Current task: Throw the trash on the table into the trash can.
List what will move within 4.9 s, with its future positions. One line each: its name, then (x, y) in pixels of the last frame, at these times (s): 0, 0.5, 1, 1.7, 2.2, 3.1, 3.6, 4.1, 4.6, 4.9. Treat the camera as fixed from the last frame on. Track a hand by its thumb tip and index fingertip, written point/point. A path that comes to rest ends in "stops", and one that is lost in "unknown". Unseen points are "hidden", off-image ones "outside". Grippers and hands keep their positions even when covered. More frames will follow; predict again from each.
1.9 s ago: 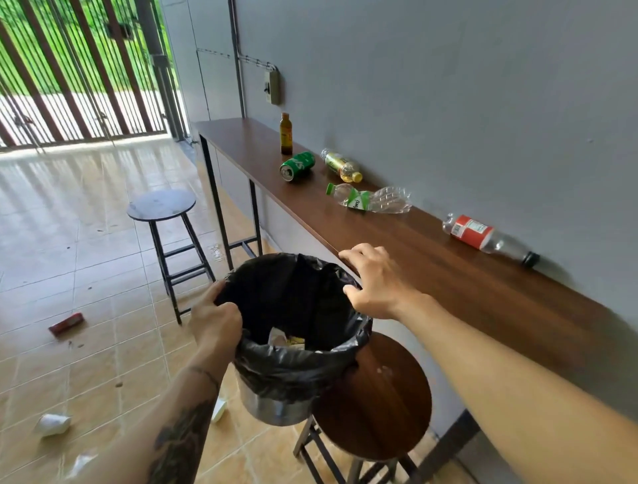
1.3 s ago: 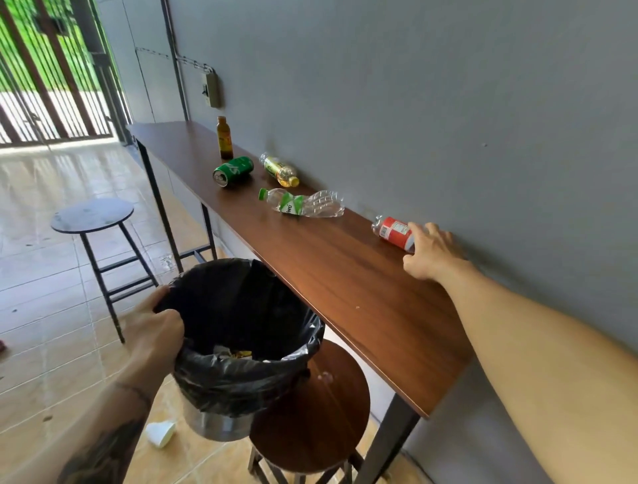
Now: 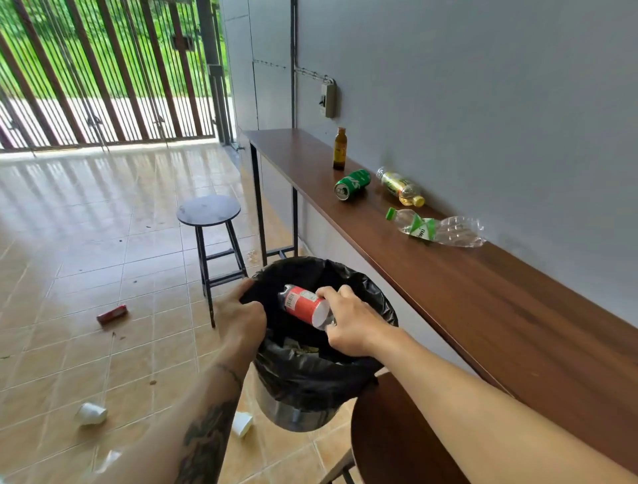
trash can with black liner: (314, 339) (288, 306) (314, 293) (296, 285) (270, 259) (295, 235) (278, 220) (293, 224) stops
colorful snack wrapper: (301, 347) (286, 319) (309, 307) (299, 290) hidden hidden hidden hidden hidden hidden
clear bottle with red label: (311, 308) (269, 311) (296, 302) (288, 290) (255, 269) (282, 240) (272, 225) (278, 226) stops
crushed clear bottle with green cap: (437, 229) (437, 229) (437, 226) (314, 223) (264, 272) (300, 242) (300, 235) (300, 228) stops
green soda can: (352, 185) (352, 185) (352, 185) (352, 185) (352, 185) (348, 179) (279, 200) (281, 219) hidden hidden
bottle with yellow cap and label: (400, 187) (400, 187) (400, 187) (400, 187) (400, 187) (400, 187) (400, 187) (400, 187) (386, 182) (319, 174)
left hand: (255, 311)/(256, 276) (239, 274)/(243, 248) (263, 268)/(266, 241) (249, 264)/(250, 235) (222, 250)/(227, 226) (261, 220)/(266, 201) (251, 205)/(254, 188) (262, 205)/(266, 187) stops
right hand: (328, 327)/(318, 290) (385, 245)/(396, 216) (410, 241)/(411, 207) (291, 235)/(288, 205) (260, 251)/(270, 223) (330, 189)/(338, 175) (280, 216)/(271, 197) (363, 180)/(367, 163) (379, 197)/(379, 172) (325, 190)/(320, 162)

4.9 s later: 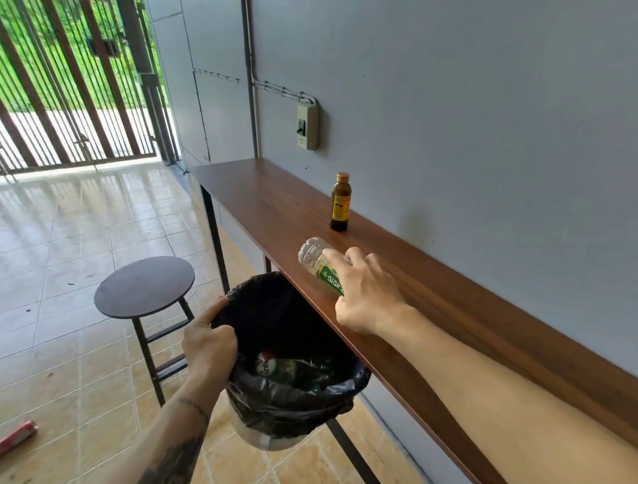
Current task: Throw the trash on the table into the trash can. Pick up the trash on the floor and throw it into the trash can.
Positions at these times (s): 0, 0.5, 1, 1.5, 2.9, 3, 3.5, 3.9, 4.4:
trash can with black liner: (286, 361) (263, 357) (269, 368) (250, 368) outside outside outside outside outside
crushed clear bottle with green cap: (301, 372) (294, 363) (288, 355) (263, 355) outside outside outside outside outside
green soda can: hidden hidden (298, 378) (274, 378) outside outside outside outside outside
bottle with yellow cap and label: (329, 271) (236, 351) (257, 367) (232, 371) outside outside outside outside outside
small brown glass bottle: (341, 203) (341, 203) (341, 203) (325, 202) outside outside outside outside outside
left hand: (225, 338)/(228, 297) (189, 339)/(192, 298) (202, 348)/(205, 309) (174, 358)/(173, 317) outside outside outside outside outside
right hand: (345, 301)/(328, 249) (244, 349)/(231, 318) (329, 215)/(357, 196) (312, 197)/(325, 192) outside outside outside outside outside

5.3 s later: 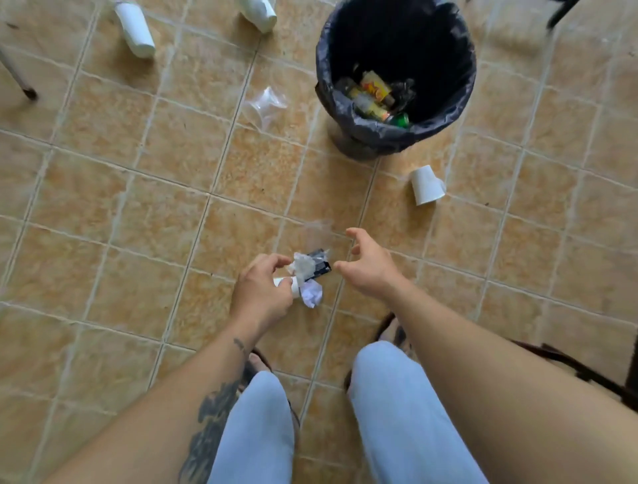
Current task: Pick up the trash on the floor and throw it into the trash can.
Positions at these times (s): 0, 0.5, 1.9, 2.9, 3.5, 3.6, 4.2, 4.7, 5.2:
white paper cup: (284, 287) (292, 289) (261, 259) (377, 85) (397, 83) stops
crumpled white tissue: (302, 265) (305, 269) (284, 243) (382, 30) hidden hidden hidden hidden hidden
small black printed packet: (318, 263) (318, 263) (288, 219) outside (388, 49) stops
crumpled pale purple paper: (311, 293) (311, 293) (322, 262) (416, 110) hidden hidden hidden hidden hidden
clear plastic cup: (319, 237) (319, 235) (317, 243) (432, 53) (380, 110) stops
white paper cup: (428, 186) (428, 186) (428, 186) (428, 186) (428, 186) (428, 186) (418, 186) (383, 204) (329, 163)
left hand: (288, 275)/(291, 260) (292, 299)/(301, 252) (276, 258)/(284, 235) (404, 46)/(387, 22) (375, 82)/(389, 68) (379, 88)/(393, 76) (327, 201)/(325, 178) (307, 198)/(306, 176) (276, 158)/(274, 121)
right hand: (339, 261)/(347, 228) (310, 247)/(340, 222) (323, 269)/(328, 253) (419, 89)/(435, 90) (431, 99)/(453, 71) (453, 113)/(469, 94) (411, 201)/(429, 182) (387, 216)/(393, 183) (340, 193)/(334, 141)

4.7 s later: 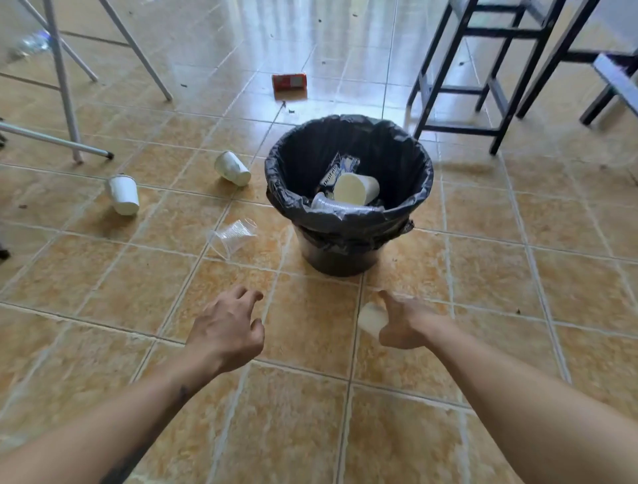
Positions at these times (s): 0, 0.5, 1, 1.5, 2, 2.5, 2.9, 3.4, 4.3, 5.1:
white paper cup: (375, 319) (255, 234) (293, 167) (320, 174) (353, 163) (330, 173) stops
crushed clear plastic cup: (233, 237) (233, 237) (233, 237) (235, 204) (310, 104) hidden hidden hidden hidden hidden
white paper cup: (124, 195) (124, 195) (124, 195) (124, 195) (124, 195) (124, 195) (124, 195) (127, 195) (211, 136) (300, 200)
white paper cup: (232, 168) (232, 168) (232, 168) (232, 168) (232, 168) (232, 168) (232, 168) (228, 171) (238, 82) hidden
left hand: (263, 315)/(263, 289) (177, 230)/(188, 197) (217, 230)/(214, 211) (237, 217)/(234, 198) (313, 124)/(310, 90) (200, 120)/(209, 113) (131, 176)/(118, 165) (135, 200)/(135, 193) (191, 90)/(179, 92) outside
right hand: (382, 333)/(382, 292) (268, 265)/(257, 204) (284, 180)/(291, 131) (305, 180)/(322, 150) (331, 158)/(366, 137) (238, 83)/(254, 60) (216, 160)/(234, 146) (229, 181)/(221, 166) (232, 80)/(248, 62) outside

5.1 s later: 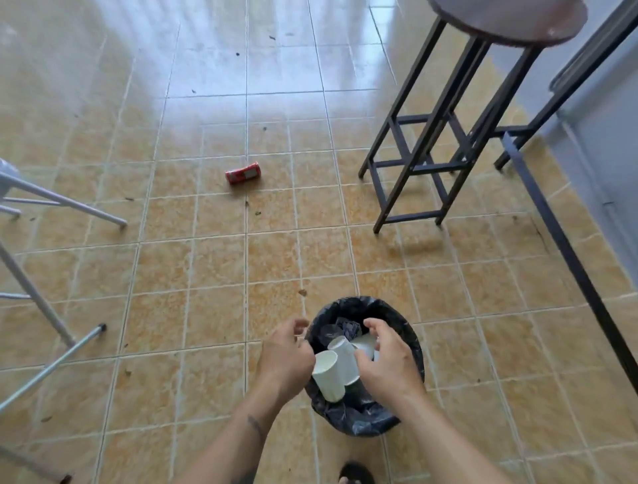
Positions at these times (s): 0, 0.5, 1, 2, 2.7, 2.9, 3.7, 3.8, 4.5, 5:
trash can with black liner: (364, 366) (364, 366) (364, 366) (364, 366) (364, 366) (364, 366) (364, 366) (364, 366) (364, 366) (341, 374)
red soda can: (243, 174) (243, 174) (243, 174) (254, 173) (263, 118) (262, 102) (348, 297) (357, 329) (384, 376) (374, 379)
left hand: (304, 337)/(310, 322) (189, 184)/(205, 178) (214, 143)/(225, 143) (249, 179)/(249, 166) (260, 111)/(268, 101) (258, 94)/(270, 89) (306, 223)/(322, 229) (312, 251)/(328, 259) (331, 338)/(342, 328) (330, 320)/(342, 297)
right hand: (358, 347)/(363, 319) (242, 192)/(260, 173) (247, 152)/(257, 146) (264, 195)/(270, 186) (263, 109)/(280, 105) (260, 96)/(281, 90) (323, 291)/(365, 292) (336, 324)/(374, 323) (413, 406)/(434, 394) (412, 380)/(427, 358)

